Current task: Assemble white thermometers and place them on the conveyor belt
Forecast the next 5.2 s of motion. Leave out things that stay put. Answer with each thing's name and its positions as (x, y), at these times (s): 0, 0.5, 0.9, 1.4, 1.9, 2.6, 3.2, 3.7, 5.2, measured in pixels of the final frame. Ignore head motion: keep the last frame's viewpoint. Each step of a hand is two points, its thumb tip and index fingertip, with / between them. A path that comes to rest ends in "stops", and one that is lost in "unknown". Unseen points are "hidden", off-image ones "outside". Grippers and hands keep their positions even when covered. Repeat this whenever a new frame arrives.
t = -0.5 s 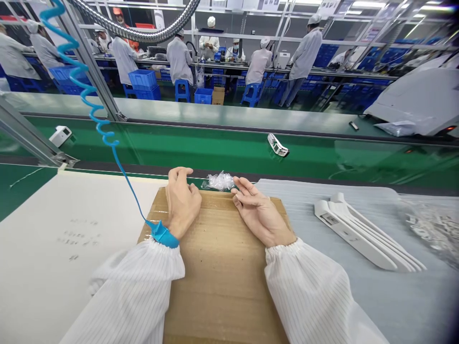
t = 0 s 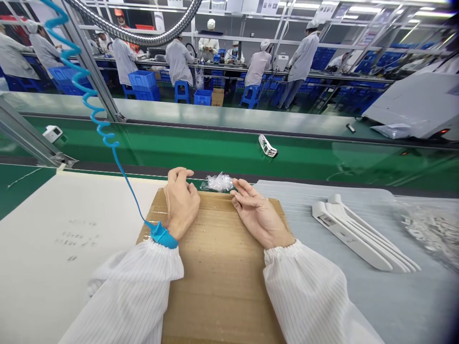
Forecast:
white thermometer body with green circuit board: (268, 146) (255, 146) (236, 147) (232, 199) (220, 195) (178, 172) (179, 170) (186, 179) (193, 186)
white thermometer front cover: (349, 235) (349, 235) (349, 235) (349, 235) (349, 235) (349, 235) (326, 219) (272, 189) (223, 198)
left hand: (190, 186)/(194, 177) (191, 184)/(195, 177) (198, 178)/(197, 169) (226, 200)/(229, 194) (217, 195)/(220, 188) (183, 176)/(179, 175) (186, 171)/(183, 171) (206, 176)/(201, 180) (193, 165)/(205, 185)
right hand: (235, 196)/(240, 184) (259, 154)/(258, 148) (251, 138)/(247, 138) (247, 191)/(246, 189) (236, 185)/(237, 193) (234, 186)/(232, 192) (327, 217)/(331, 222) (269, 192)/(274, 190) (239, 189)/(227, 183)

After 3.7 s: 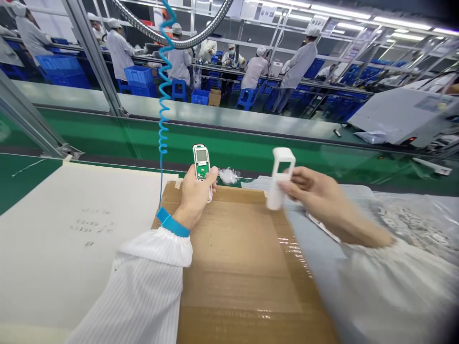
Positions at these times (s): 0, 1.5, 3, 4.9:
white thermometer body with green circuit board: (202, 169) (216, 173) (270, 196) (175, 133)
white thermometer front cover: (280, 178) (240, 184) (266, 201) (174, 133)
left hand: (219, 167)/(213, 172) (207, 157)/(215, 177) (263, 216)/(251, 196) (172, 138)/(167, 136)
right hand: (276, 181)/(279, 182) (249, 179)/(237, 175) (263, 178)/(264, 185) (258, 172)/(249, 173)

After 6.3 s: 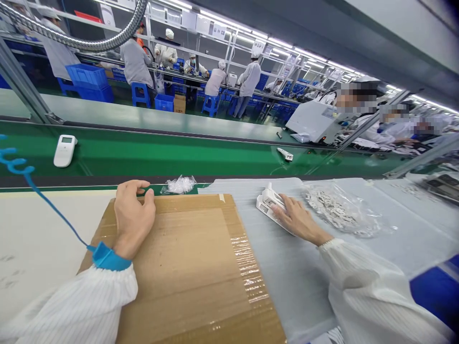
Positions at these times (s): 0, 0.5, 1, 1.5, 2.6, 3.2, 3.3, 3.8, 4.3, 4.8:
stack of white thermometer covers: (273, 203) (272, 200) (267, 199) (269, 207) (265, 204) stops
right hand: (273, 206)/(276, 196) (273, 209)/(276, 199) (270, 203)/(273, 194) (263, 205)/(270, 185) (264, 210)/(268, 194) (269, 204)/(275, 186) (261, 199)/(266, 181) (167, 209)/(169, 195) (175, 212)/(178, 193) (173, 209)/(176, 195)

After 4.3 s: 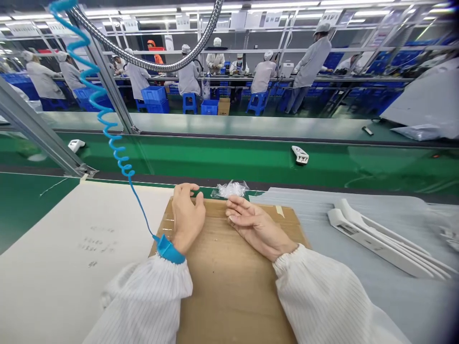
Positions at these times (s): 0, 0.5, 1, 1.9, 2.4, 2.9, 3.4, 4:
white thermometer body with green circuit board: (300, 155) (300, 155) (300, 155) (300, 155) (300, 155) (270, 175) (200, 222) (153, 203)
left hand: (197, 195)/(198, 189) (198, 195)/(199, 189) (198, 194)/(198, 188) (197, 194)/(198, 188) (198, 196)/(200, 189) (198, 196)/(200, 190) (237, 208)/(242, 208) (208, 189)/(205, 187)
right hand: (230, 220)/(231, 199) (227, 217)/(229, 201) (229, 220)/(229, 201) (228, 219)/(229, 201) (261, 165)/(264, 162) unknown

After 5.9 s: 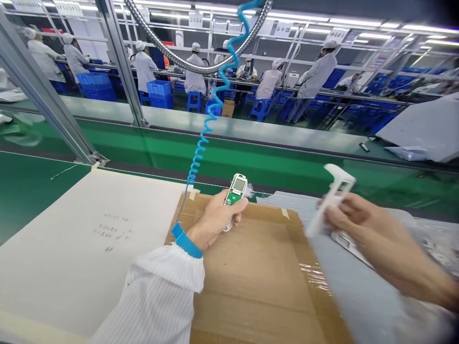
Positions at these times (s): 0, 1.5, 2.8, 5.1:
white thermometer body with green circuit board: (235, 196) (236, 190) (283, 219) (196, 149)
white thermometer front cover: hidden (278, 203) (290, 221) (196, 149)
left hand: (252, 197)/(245, 203) (244, 200)/(233, 196) (273, 233)/(264, 215) (196, 153)/(189, 148)

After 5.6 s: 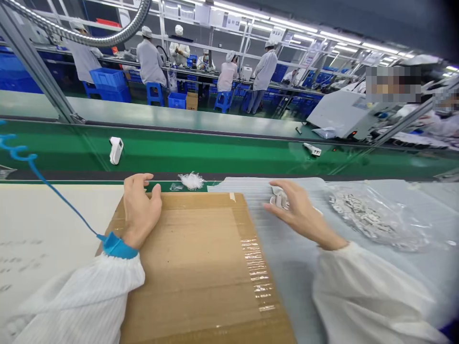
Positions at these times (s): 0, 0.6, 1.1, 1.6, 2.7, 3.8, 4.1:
stack of white thermometer covers: (280, 199) (290, 204) (290, 203) (290, 201) (287, 203) stops
right hand: (263, 205)/(266, 187) (281, 197)/(281, 191) (291, 200)/(292, 193) (287, 196)/(288, 193) (287, 217)/(284, 213) (290, 209)/(289, 207) (291, 214)/(289, 211)

